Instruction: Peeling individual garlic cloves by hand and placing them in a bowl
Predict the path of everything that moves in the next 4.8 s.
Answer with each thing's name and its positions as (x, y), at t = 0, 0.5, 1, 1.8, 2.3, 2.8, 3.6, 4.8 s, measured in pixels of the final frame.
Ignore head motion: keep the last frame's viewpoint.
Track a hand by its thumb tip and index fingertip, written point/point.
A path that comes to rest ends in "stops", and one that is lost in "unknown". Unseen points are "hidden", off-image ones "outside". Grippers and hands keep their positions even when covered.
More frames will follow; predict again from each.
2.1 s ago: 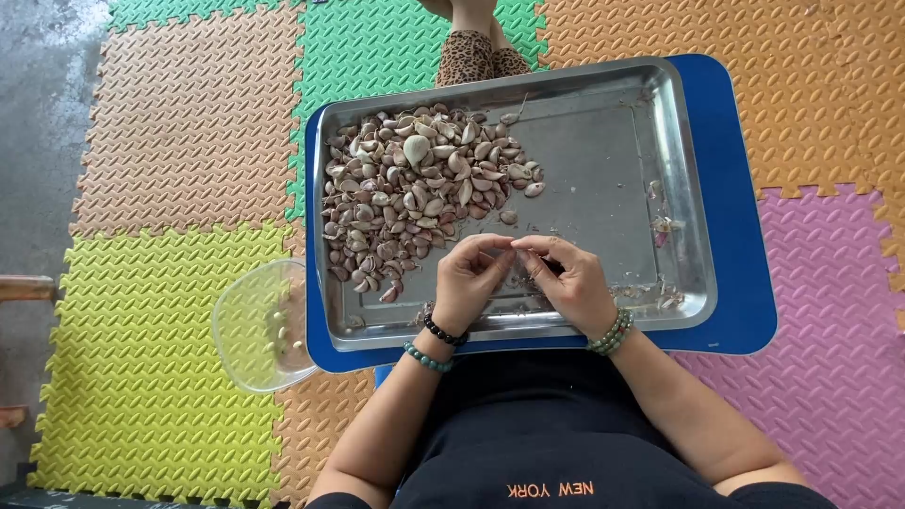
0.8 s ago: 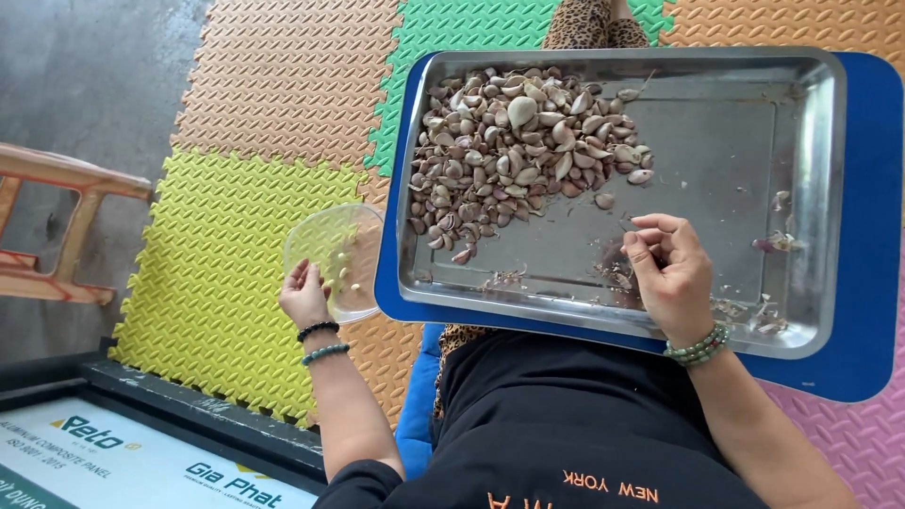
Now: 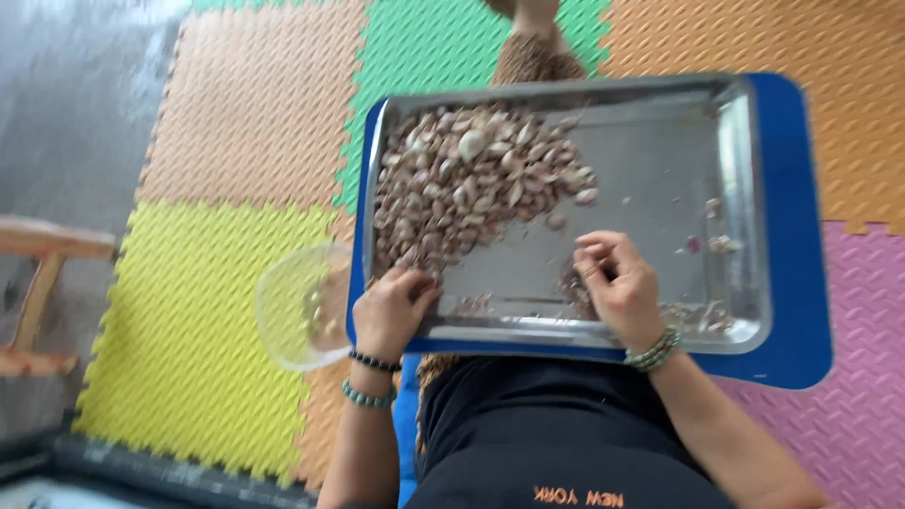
left hand: (438, 295)/(430, 284) (567, 258)/(567, 242) (564, 253)/(561, 238) (568, 252)/(563, 235) (568, 255)/(561, 238) (571, 258)/(565, 244) (575, 254)/(568, 240) (572, 254)/(562, 247)

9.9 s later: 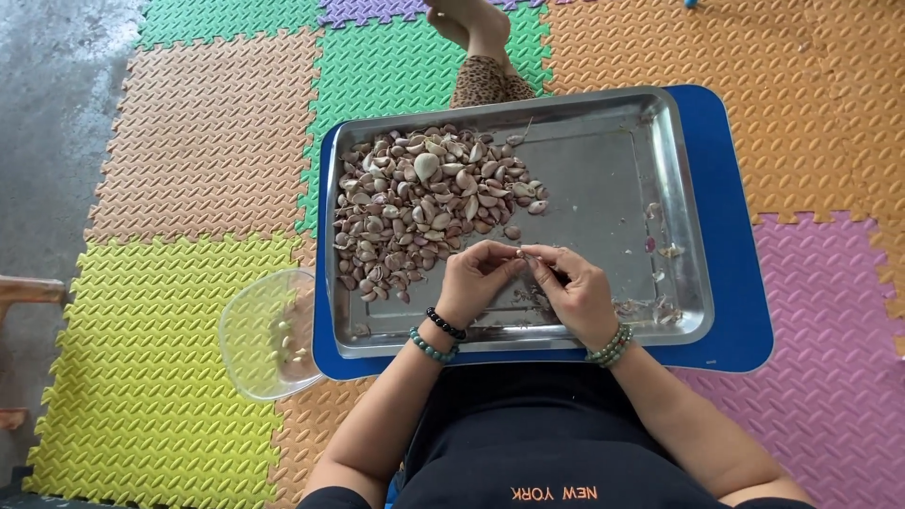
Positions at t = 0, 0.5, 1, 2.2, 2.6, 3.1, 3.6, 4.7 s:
small black-handled knife: (559, 274) (563, 269) (560, 274) (618, 303) (622, 302) (620, 292) (620, 295) (559, 272)
left hand: (526, 266)/(519, 253) (527, 266)/(520, 254) (525, 262)/(511, 242) (524, 265)/(512, 255) (514, 254)/(500, 240) (518, 258)/(505, 240) stops
right hand: (532, 262)/(524, 253) (540, 256)/(530, 249) (535, 265)/(525, 257) (538, 259)/(528, 249) (546, 248)/(543, 241) (531, 260)/(525, 249) stops

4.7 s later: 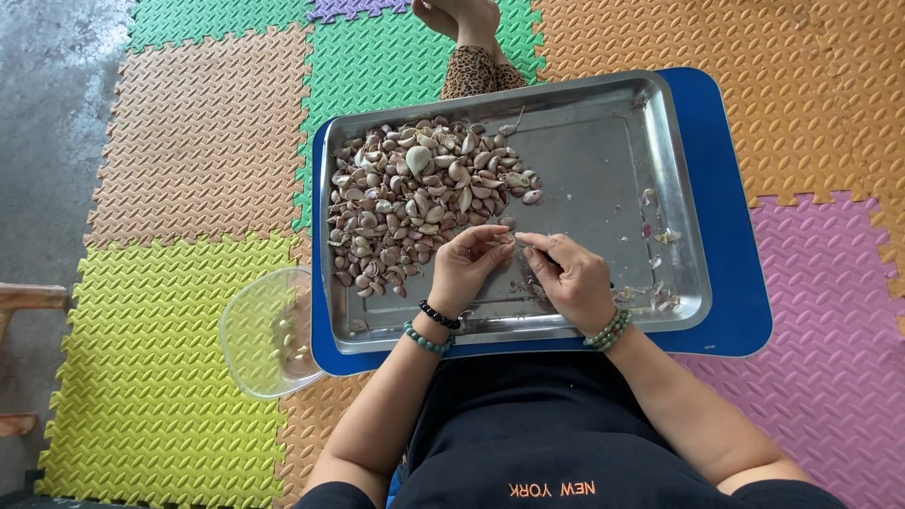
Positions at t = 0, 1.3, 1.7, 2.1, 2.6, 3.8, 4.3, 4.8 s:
small black-handled knife: (554, 263) (619, 283) (556, 262) stops

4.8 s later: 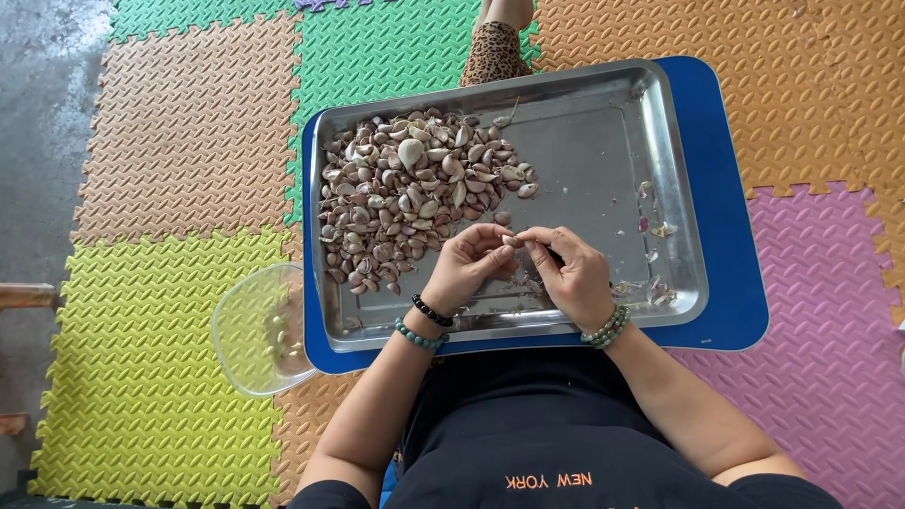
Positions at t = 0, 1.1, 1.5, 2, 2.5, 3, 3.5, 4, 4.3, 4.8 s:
small black-handled knife: (554, 256) (556, 257) (553, 260) (576, 242) (551, 261) (551, 266) (614, 278) (618, 282) (556, 256) (614, 281)
right hand: (529, 243)/(520, 240) (532, 245)/(522, 241) (527, 247)/(518, 240) (551, 233)/(550, 223) (524, 250)/(519, 240) (524, 253)/(515, 243) (531, 249)/(518, 241) (536, 242)/(525, 233) (532, 249)/(536, 241) (528, 249)/(517, 243)

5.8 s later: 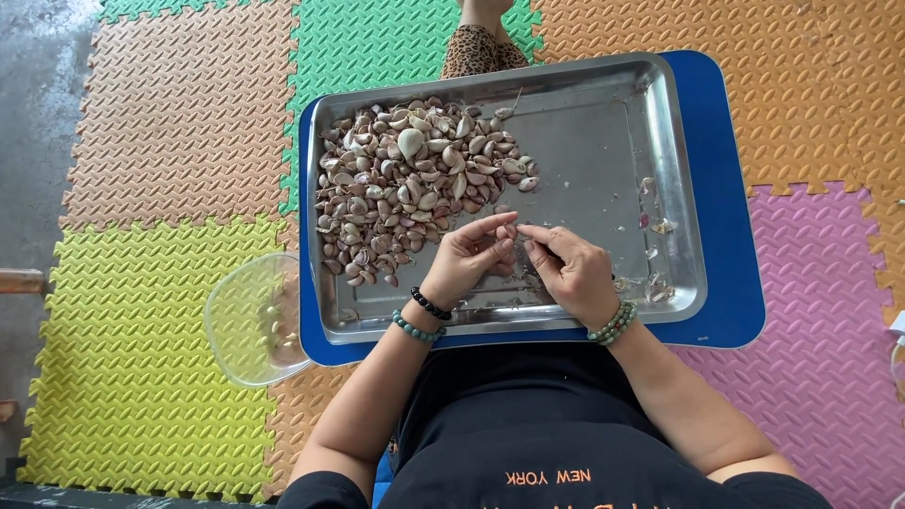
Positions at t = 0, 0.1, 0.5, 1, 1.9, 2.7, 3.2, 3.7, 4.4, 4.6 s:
left hand: (511, 239)/(512, 213) (511, 239)/(511, 213) (512, 244)/(510, 222) (511, 240)/(516, 228) (517, 249)/(511, 233) (511, 243)/(512, 227) (519, 254)/(511, 233) (523, 250)/(509, 243) stops

